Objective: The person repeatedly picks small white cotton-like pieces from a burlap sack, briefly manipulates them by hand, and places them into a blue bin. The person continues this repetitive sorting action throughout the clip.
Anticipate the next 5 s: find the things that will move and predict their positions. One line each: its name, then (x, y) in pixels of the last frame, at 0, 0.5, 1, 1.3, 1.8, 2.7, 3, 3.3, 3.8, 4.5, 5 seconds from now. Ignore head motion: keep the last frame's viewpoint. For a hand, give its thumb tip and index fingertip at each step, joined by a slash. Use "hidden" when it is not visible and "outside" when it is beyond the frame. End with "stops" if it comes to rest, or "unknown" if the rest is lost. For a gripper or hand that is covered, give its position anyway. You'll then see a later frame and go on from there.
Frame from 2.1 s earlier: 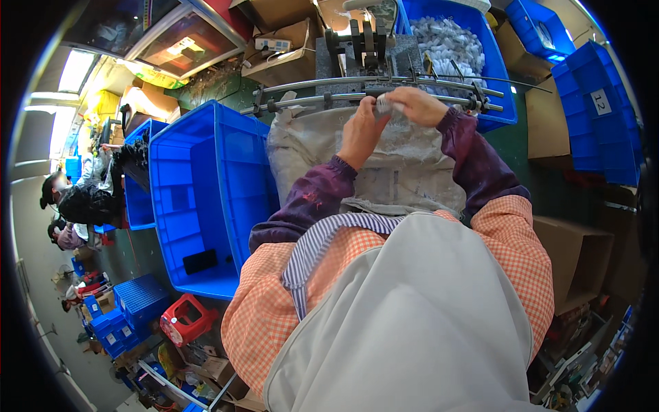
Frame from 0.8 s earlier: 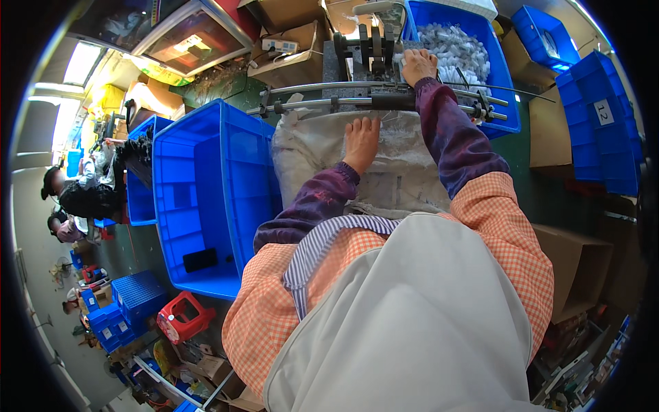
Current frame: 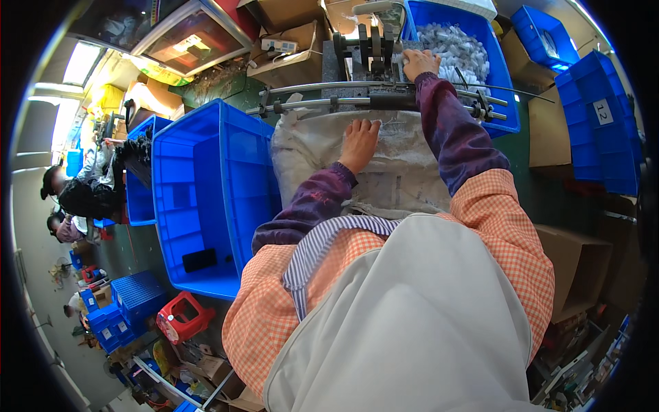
small white plastic piece: hidden hidden hidden hidden (408, 64) (405, 60) (395, 60) (378, 59) (424, 48) hidden hidden
sliding machine carriage with black grip: (392, 102) (379, 102) (394, 103) (398, 102) (398, 102) (398, 102) (387, 102) (368, 101) (397, 102) stops
left hand: (377, 139)/(378, 122) (375, 136)/(381, 124) (380, 134)/(385, 123) (392, 131)/(395, 121) (388, 133)/(386, 123) (387, 137)/(397, 129) (391, 139)/(398, 129) (390, 134)/(395, 125) (401, 123)/(401, 116) (370, 141)/(370, 130) (375, 141)/(376, 130)
right hand: (406, 61)/(407, 56) (394, 65)/(400, 60) (410, 63)/(412, 60) (445, 55)/(448, 49) (412, 68)/(407, 62) (410, 61)/(413, 59) (401, 65)/(406, 62) (387, 63)/(392, 61) (438, 54)/(441, 51) (406, 61)/(407, 57) (404, 60)/(402, 55)

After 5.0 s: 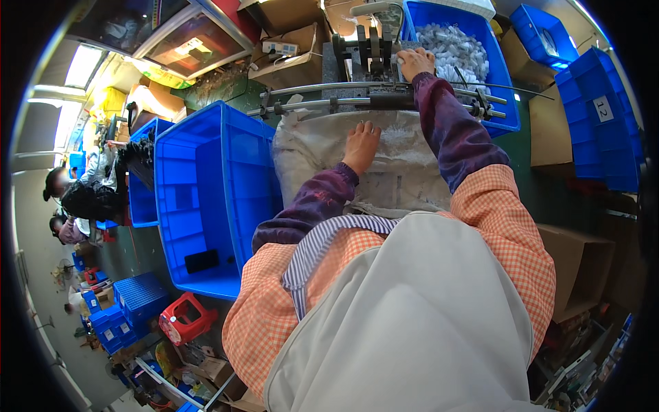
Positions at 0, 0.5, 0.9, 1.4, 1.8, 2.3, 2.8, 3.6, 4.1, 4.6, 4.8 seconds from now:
small white plastic piece: hidden hidden hidden hidden (401, 113) (399, 60) (398, 60) (396, 59) (392, 60) hidden hidden
small white plastic piece: hidden hidden hidden hidden hidden hidden hidden hidden hidden (472, 48) (421, 79)
sliding machine carriage with black grip: (393, 102) (382, 102) (378, 102) (397, 102) (397, 102) (397, 102) (397, 102) (392, 102) (384, 102) (398, 102) (398, 102)
left hand: (375, 142)/(376, 131) (366, 144)/(365, 133) (371, 142)/(373, 136) (384, 128)/(384, 122) (396, 120)/(391, 112) (379, 138)/(384, 132) (383, 136)/(390, 128) (388, 139)/(389, 133) (385, 135)/(390, 125) (400, 130)/(408, 124) (406, 119)/(412, 112)
right hand: (403, 60)/(401, 56) (396, 66)/(402, 62) (395, 67)/(398, 61) (444, 55)/(445, 53) (408, 118)/(400, 114) (404, 61)/(403, 58) (403, 59)/(402, 56) (403, 66)/(408, 62) (399, 67)/(403, 62) (457, 55)/(462, 50) (436, 93)/(427, 76)

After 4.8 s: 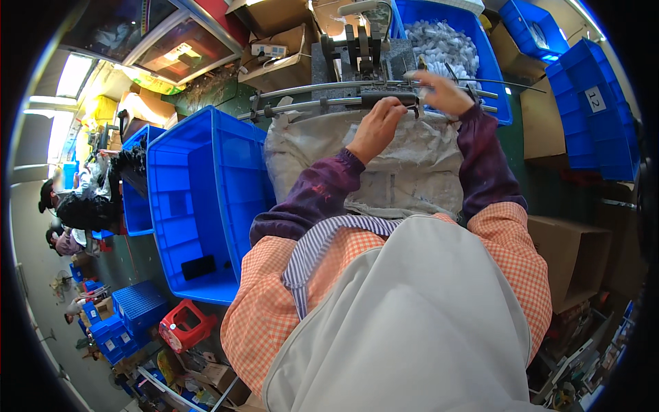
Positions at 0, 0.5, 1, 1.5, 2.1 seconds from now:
small white plastic piece: (411, 76) (392, 59) (387, 58) (387, 58) (371, 59)
sliding machine carriage with black grip: (388, 98) (388, 98) (388, 98) (388, 98) (364, 102)
left hand: (397, 117)/(403, 110) (375, 137)/(380, 122) (379, 135)/(390, 121) (387, 133)/(394, 125) (375, 128)/(376, 120)
right hand: (426, 90)/(417, 73) (395, 61)/(395, 56) (391, 58)/(390, 55) (392, 57)/(390, 54) (377, 64)/(382, 59)

